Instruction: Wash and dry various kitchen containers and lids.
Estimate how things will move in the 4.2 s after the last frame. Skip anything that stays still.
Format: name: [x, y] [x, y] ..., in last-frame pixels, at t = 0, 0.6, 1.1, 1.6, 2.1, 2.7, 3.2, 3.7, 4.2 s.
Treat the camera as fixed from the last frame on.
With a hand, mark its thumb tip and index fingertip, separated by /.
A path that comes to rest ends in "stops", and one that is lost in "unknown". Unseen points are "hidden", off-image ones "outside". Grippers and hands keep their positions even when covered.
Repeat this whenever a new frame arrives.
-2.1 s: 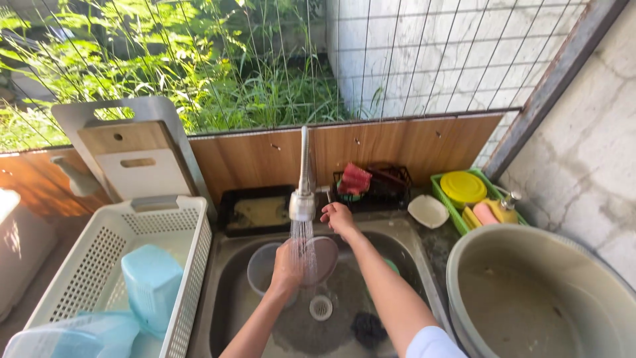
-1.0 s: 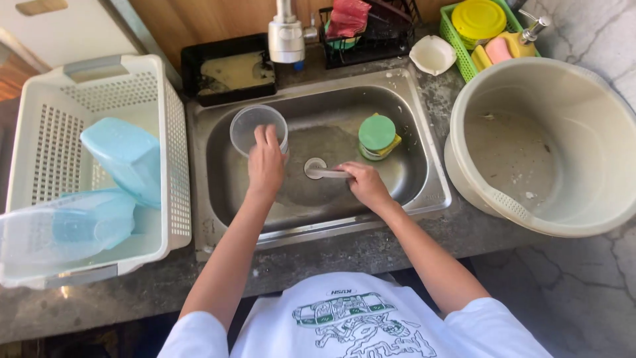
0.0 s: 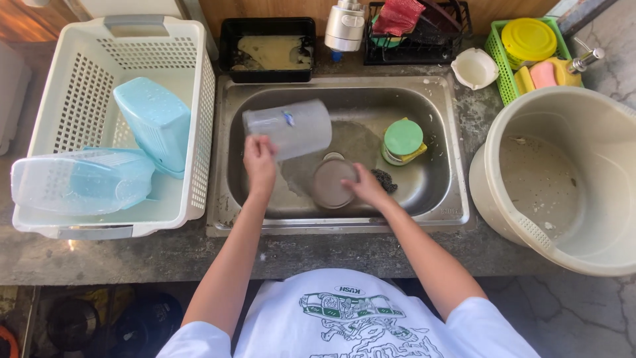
clear plastic container: [288, 130] [342, 127] [358, 145] [338, 147] [342, 152] [347, 143] [329, 86] [324, 86] [337, 160]
round brown lid: [334, 183] [290, 176] stops
green and yellow sponge pads: [403, 138] [394, 118] [391, 109] [393, 129] [398, 133] [394, 138] [420, 130] [426, 127] hidden
left hand: [264, 137]/[270, 143] [329, 158]/[336, 155] [338, 175]/[343, 172] [318, 174]/[326, 174] [336, 181]/[335, 177] [326, 148]/[339, 126] [350, 144]/[364, 135] [329, 126]/[351, 108] [314, 149]/[318, 135]
right hand: [341, 181]/[351, 165] [397, 138]/[400, 120] [386, 125]/[393, 109] [387, 138]/[382, 125] [394, 144]/[399, 127] [401, 147]/[399, 136] [405, 134]/[407, 137] [412, 132]/[424, 120] [330, 157]/[323, 148]

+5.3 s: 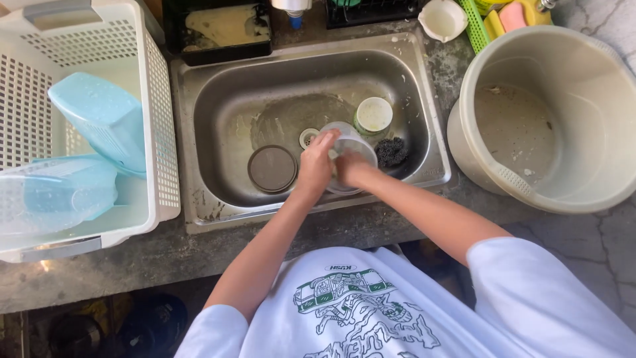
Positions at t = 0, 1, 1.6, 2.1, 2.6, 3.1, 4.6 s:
clear plastic container: [347, 159] [344, 156] [359, 169] [360, 171] [345, 151] [354, 166] [335, 149]
green and yellow sponge pads: [335, 159] hidden hidden hidden [328, 140] hidden [317, 140]
left hand: [325, 154]/[339, 133] [319, 157]/[324, 136] [330, 163]/[336, 144] [333, 165]/[334, 149] [316, 150]/[320, 148] [327, 154]/[334, 142] [298, 137]/[311, 140]
right hand: [334, 175]/[337, 169] [322, 158]/[321, 155] [322, 159]/[325, 160] [320, 171]/[321, 164] [313, 154]/[307, 155] [331, 175]/[333, 169] [303, 147]/[300, 143]

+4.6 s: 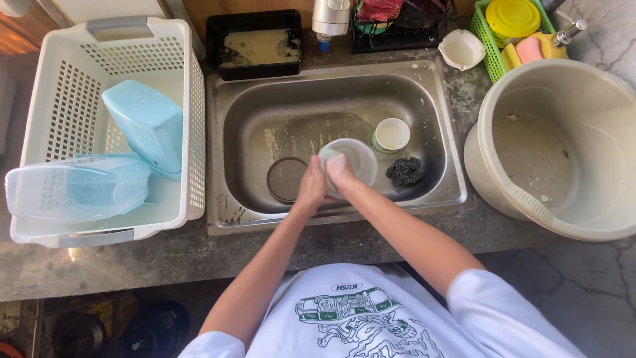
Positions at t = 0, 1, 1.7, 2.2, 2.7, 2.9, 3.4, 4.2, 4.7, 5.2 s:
clear plastic container: [348, 167] [348, 157] [351, 170] [333, 158] [316, 172] [324, 173] [340, 183] [344, 187] [345, 177] [348, 188]
green and yellow sponge pads: [331, 158] [335, 155] [357, 150] [373, 147] [349, 163] [331, 149] [340, 170] [323, 165] [338, 159] [356, 153]
left hand: [313, 154]/[325, 159] [335, 176]/[338, 175] [327, 161]/[326, 143] [354, 174]/[351, 168] [320, 167]/[324, 162] [315, 170]/[320, 164] [312, 182]/[324, 176] [305, 162]/[321, 167] [321, 192]/[320, 179] [333, 187]/[334, 180]
right hand: [318, 164]/[314, 161] [328, 165]/[330, 156] [335, 184]/[335, 182] [375, 157]/[382, 145] [343, 162]/[354, 148] [331, 162]/[336, 149] [339, 184]/[332, 171] [333, 172]/[328, 156] [337, 170]/[339, 158] [358, 160]/[357, 153]

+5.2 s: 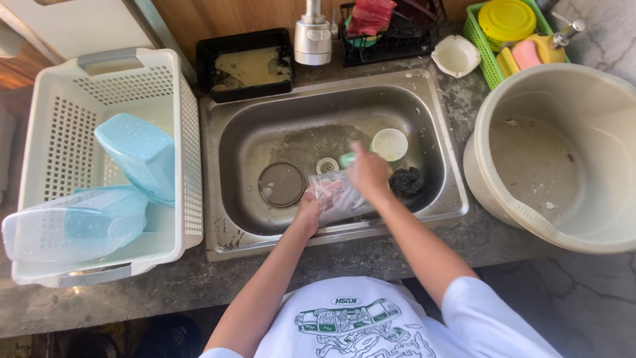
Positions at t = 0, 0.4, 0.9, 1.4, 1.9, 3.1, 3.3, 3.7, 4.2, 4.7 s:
clear plastic container: [343, 194] [345, 192] [348, 197] [330, 201] [337, 190] [341, 183] [337, 194] [326, 200] [341, 186] [322, 183]
green and yellow sponge pads: [348, 159] [351, 161] [342, 164] [314, 181] [313, 182] [352, 157] [315, 172] [319, 171] [311, 172] [363, 164]
left hand: [328, 194]/[328, 187] [332, 203]/[331, 194] [324, 188]/[328, 184] [310, 189]/[317, 188] [315, 198]/[317, 189] [324, 195]/[325, 189] [311, 184]/[316, 183] [297, 174]/[315, 186] [324, 197]/[323, 194] [280, 184]/[291, 182]
right hand: [350, 166]/[348, 159] [347, 165]/[357, 166] [346, 170]/[346, 167] [310, 183]/[311, 175] [314, 187]/[317, 174] [339, 163]/[344, 157] [318, 179]/[324, 172] [317, 177]/[319, 168] [309, 177]/[309, 166] [359, 164]/[364, 161]

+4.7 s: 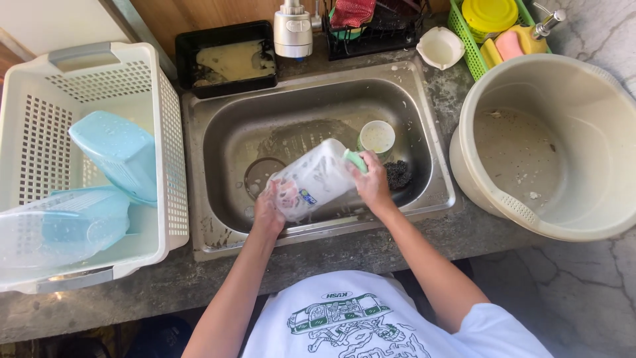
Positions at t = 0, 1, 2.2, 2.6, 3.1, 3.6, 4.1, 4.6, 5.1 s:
clear plastic container: [313, 180] [309, 179] [288, 152] stops
round brown lid: [263, 178] [263, 178] [263, 178] [262, 178] [284, 178] [353, 139] [356, 169] [343, 194] [337, 188]
green and yellow sponge pads: [355, 161] [354, 156] [321, 158] [377, 169] [365, 138] [380, 107] [336, 182] [339, 164] [346, 167]
left hand: [271, 180]/[282, 179] [273, 176]/[280, 177] [251, 191]/[243, 189] [248, 188]/[245, 189] [253, 180]/[245, 174] [297, 152]/[289, 150] [311, 153]/[323, 149] [313, 168]/[324, 164] [310, 167]/[322, 164]
right hand: [350, 162]/[355, 158] [354, 156]/[350, 155] [313, 171]/[321, 145] [369, 172]/[380, 158] [376, 131]/[369, 128] [375, 113]/[385, 102] [338, 192]/[330, 175] [347, 177]/[336, 156] [348, 183]/[335, 174]

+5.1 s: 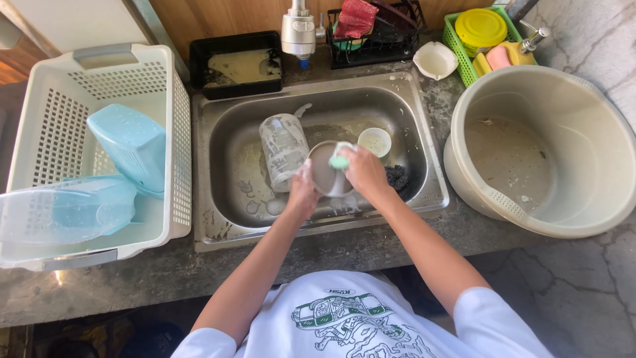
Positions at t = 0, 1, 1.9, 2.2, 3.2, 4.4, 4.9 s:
round brown lid: [330, 169] [329, 163] [332, 166] [329, 168] [327, 162] [322, 156] [323, 163]
green and yellow sponge pads: [340, 158] [332, 174] [335, 143] [337, 154] [321, 173] [321, 173] [337, 150]
left hand: [306, 160]/[317, 158] [315, 170]/[317, 162] [324, 155]/[333, 149] [318, 160]/[322, 149] [303, 154]/[318, 153] [311, 158]/[310, 152] [311, 166]/[308, 155]
right hand: [342, 173]/[329, 165] [342, 183]/[333, 172] [336, 159]/[331, 150] [339, 169]/[336, 149] [323, 166]/[328, 156] [323, 181]/[315, 166] [342, 168]/[342, 150]

